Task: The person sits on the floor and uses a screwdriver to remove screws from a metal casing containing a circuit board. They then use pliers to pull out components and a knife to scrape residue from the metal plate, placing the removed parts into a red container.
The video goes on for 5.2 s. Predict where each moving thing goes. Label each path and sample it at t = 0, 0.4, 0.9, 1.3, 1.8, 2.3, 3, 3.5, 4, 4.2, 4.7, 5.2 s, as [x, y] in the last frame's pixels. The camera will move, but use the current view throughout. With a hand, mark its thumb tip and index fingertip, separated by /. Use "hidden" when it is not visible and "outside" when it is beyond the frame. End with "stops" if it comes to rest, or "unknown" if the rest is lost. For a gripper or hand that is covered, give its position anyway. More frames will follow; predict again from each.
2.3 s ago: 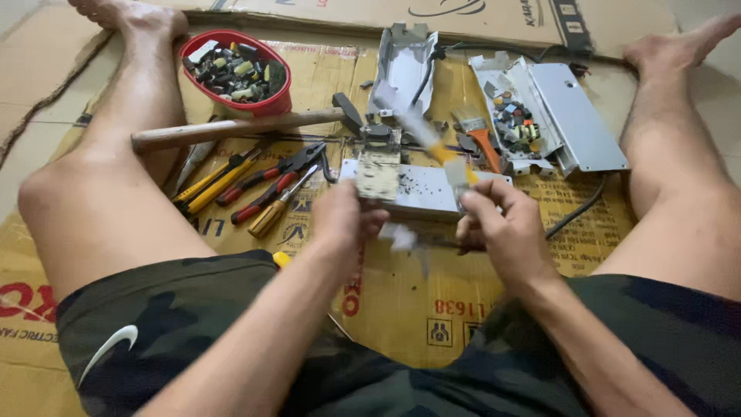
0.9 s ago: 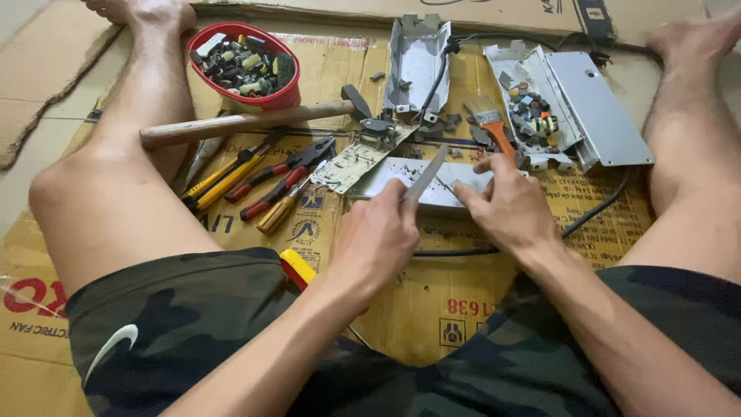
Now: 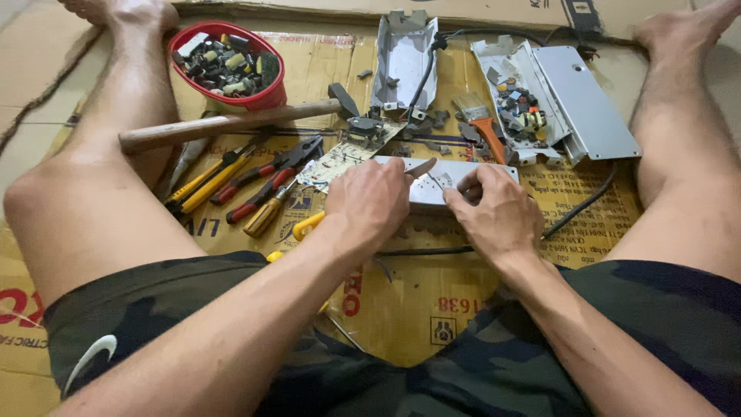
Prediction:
yellow-handled knife: [388, 185] [382, 188] [382, 202] [377, 203] [375, 185] [379, 197] [376, 192] [345, 206] [349, 202] [350, 205] [356, 202] [348, 210]
small gray metal plate: [449, 189] [450, 189] [448, 185] [448, 185] [449, 187] [463, 189] [432, 189] [433, 190] stops
left hand: [400, 179]/[391, 182] [398, 182]/[401, 188] [404, 197]/[406, 199] [414, 193]/[404, 192] [394, 184]/[391, 182] [411, 199]/[409, 197] [382, 191]/[373, 197] [380, 191]/[380, 195] [387, 192]/[386, 197] [391, 186]/[391, 192] [398, 194]/[396, 199] [390, 193]/[383, 198]
right hand: [444, 191]/[462, 193] [449, 192]/[464, 194] [452, 192]/[464, 194] [450, 191]/[464, 193] [453, 191]/[464, 194] [459, 188]/[462, 201] [443, 194]/[454, 188] [429, 192]/[445, 187] stops

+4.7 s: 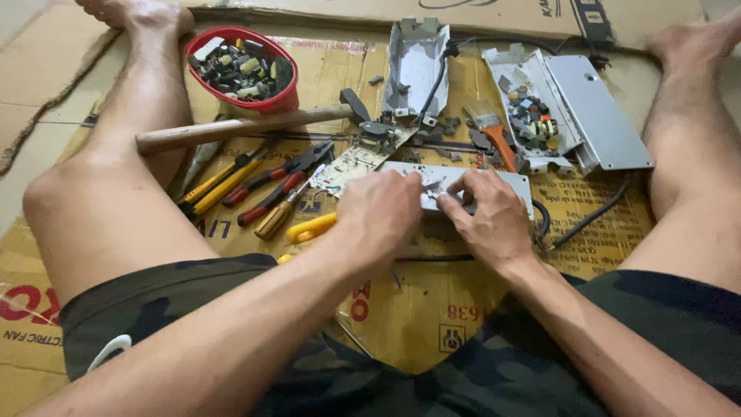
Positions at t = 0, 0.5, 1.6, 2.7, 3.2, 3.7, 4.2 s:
yellow-handled knife: [365, 208] [356, 216] [388, 219] [408, 211] [399, 217] [387, 233] [392, 223]
small gray metal plate: [445, 198] [446, 197] [480, 197] [471, 183] [574, 113] [526, 118] hidden
left hand: [406, 201]/[405, 206] [398, 200]/[391, 205] [426, 203]/[426, 207] [426, 214]/[415, 217] [415, 221]/[404, 226] [401, 239]/[393, 248] [405, 232]/[398, 232]
right hand: [440, 198]/[452, 194] [439, 196]/[451, 192] [458, 196]/[472, 187] [483, 196]/[487, 192] [550, 114]/[567, 102] [528, 134]/[520, 117] [512, 114]/[509, 116]

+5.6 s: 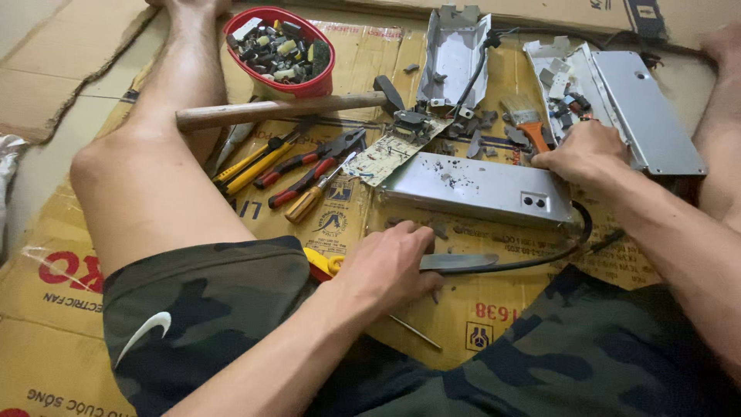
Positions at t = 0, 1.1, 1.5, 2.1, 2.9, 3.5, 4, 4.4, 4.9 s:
yellow-handled knife: [419, 264] [396, 241] [396, 241] [396, 241] [396, 241] [396, 241] [396, 241] [396, 241] [410, 222]
circuit board: [395, 147] [393, 142] [413, 151] [414, 155] [365, 165] [388, 158] [388, 159] stops
closed silver metal box with cable: [477, 190] [482, 190] [565, 191] [643, 206] [673, 221] [696, 232] stops
open metal casing with black cable: [454, 60] [454, 60] [454, 60] [454, 60] [465, 59] [473, 89] [676, 88] [674, 110] [667, 115]
left hand: [442, 281]/[421, 257] [353, 167]/[354, 173] [374, 179]/[380, 185] [370, 185]/[380, 195] [318, 186]/[327, 192] [336, 188]/[347, 202] [335, 190]/[344, 203] [368, 203]/[296, 180] [381, 233]/[375, 237]
right hand: [525, 161]/[560, 167] [501, 227]/[520, 165] [556, 228]/[605, 174] [521, 203]/[519, 150] [497, 95]/[499, 112] [521, 127]/[522, 88] [666, 161]/[664, 151] [636, 155]/[713, 144] [544, 112]/[547, 164]

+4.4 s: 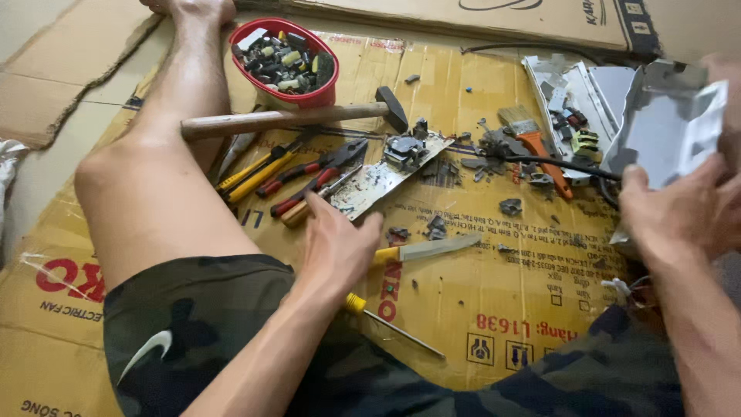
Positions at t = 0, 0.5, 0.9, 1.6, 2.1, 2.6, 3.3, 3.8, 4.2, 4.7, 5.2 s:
yellow-handled knife: [403, 253] [415, 235] [373, 158] [318, 144] [313, 159] stops
circuit board: [388, 173] [388, 173] [403, 164] [349, 160] [386, 167] stops
orange-handled paintbrush: [531, 141] [531, 141] [530, 137] [516, 167] [547, 170] [508, 268] [503, 142] [487, 158] [428, 149] [428, 129] [445, 139]
left hand: [374, 216]/[302, 191] [386, 245]/[379, 249] [384, 198]/[355, 182] [313, 174]/[303, 179] [525, 216]/[509, 222] [482, 263]/[483, 271] [493, 175]/[514, 159] [477, 167]/[477, 163] [393, 152]/[411, 145] [396, 118]/[408, 112] [423, 142]/[433, 138]
right hand: [636, 170]/[710, 161] [546, 128]/[549, 178] [526, 172]/[532, 171] [517, 190]/[527, 210] [520, 192]/[497, 197] [565, 241]/[574, 276] [557, 252]/[572, 280] [553, 259]/[569, 293] [531, 232]/[537, 260] [525, 231]/[532, 257] [523, 238]/[528, 254]

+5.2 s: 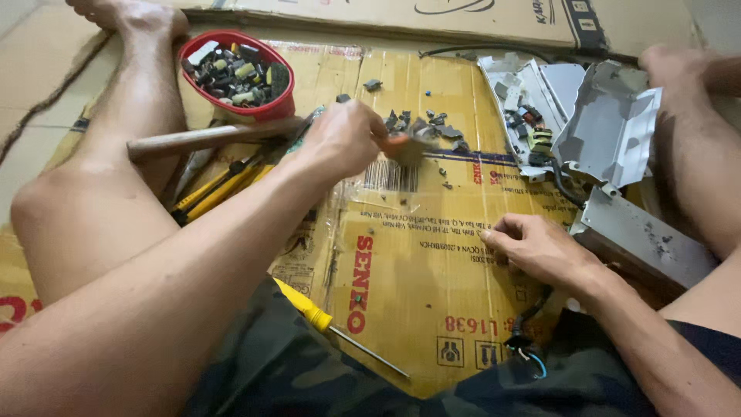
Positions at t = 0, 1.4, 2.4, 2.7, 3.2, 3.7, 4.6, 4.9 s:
circuit board: [306, 130] [306, 130] [306, 130] [306, 130] [318, 167] [435, 235] [436, 248] [438, 246]
orange-handled paintbrush: [396, 146] [366, 202] [289, 99] [238, 146] [225, 184] stops
small amber-handled flathead screwdriver: [263, 239] [263, 239] [263, 239] [263, 239] [263, 239] [263, 239] [286, 225] [288, 226]
left hand: [378, 149]/[388, 145] [334, 192]/[348, 194] [272, 148]/[278, 110] [263, 167]/[252, 149] [315, 195]/[317, 197] [371, 250]/[364, 237] [289, 231]/[271, 217] [329, 218]/[314, 220]
right hand: [481, 238]/[488, 253] [480, 239]/[487, 252] [482, 240]/[491, 252] [480, 237]/[489, 253] [479, 233]/[489, 248] [443, 235]/[474, 207] [409, 212]/[425, 190] [398, 236]/[425, 199]

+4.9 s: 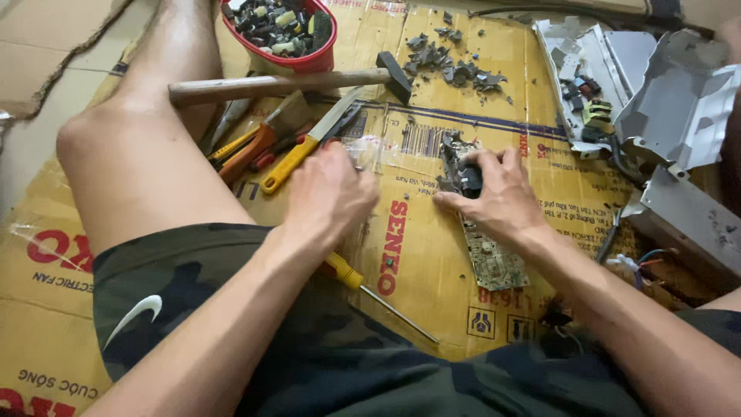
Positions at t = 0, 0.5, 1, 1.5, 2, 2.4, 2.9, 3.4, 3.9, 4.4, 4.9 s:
circuit board: [482, 214] [486, 212] [484, 192] [498, 201] [499, 206] [502, 201] [503, 206] [492, 199] [494, 195] [525, 195] [524, 191]
small amber-handled flathead screwdriver: [336, 174] [437, 177] [393, 191] [403, 182] [413, 184] [419, 181] [418, 187] [417, 179] [423, 173] [403, 182] [396, 201]
left hand: [366, 178]/[349, 180] [456, 195]/[449, 182] [405, 203]/[406, 204] [412, 197]/[417, 200] [418, 190]/[436, 196] [411, 204]/[425, 181] [420, 201]/[434, 206] [409, 194]/[413, 188] [433, 182]/[427, 190] [415, 188]/[401, 194] [396, 197]/[388, 208]
right hand: [435, 203]/[465, 168] [457, 187]/[487, 171] [447, 181]/[469, 146] [451, 184]/[461, 160] [451, 188]/[460, 160] [449, 187]/[460, 162] [453, 185]/[462, 163] [458, 187]/[455, 168] [460, 190]/[457, 171] [474, 205]/[466, 188] [441, 179]/[450, 175]

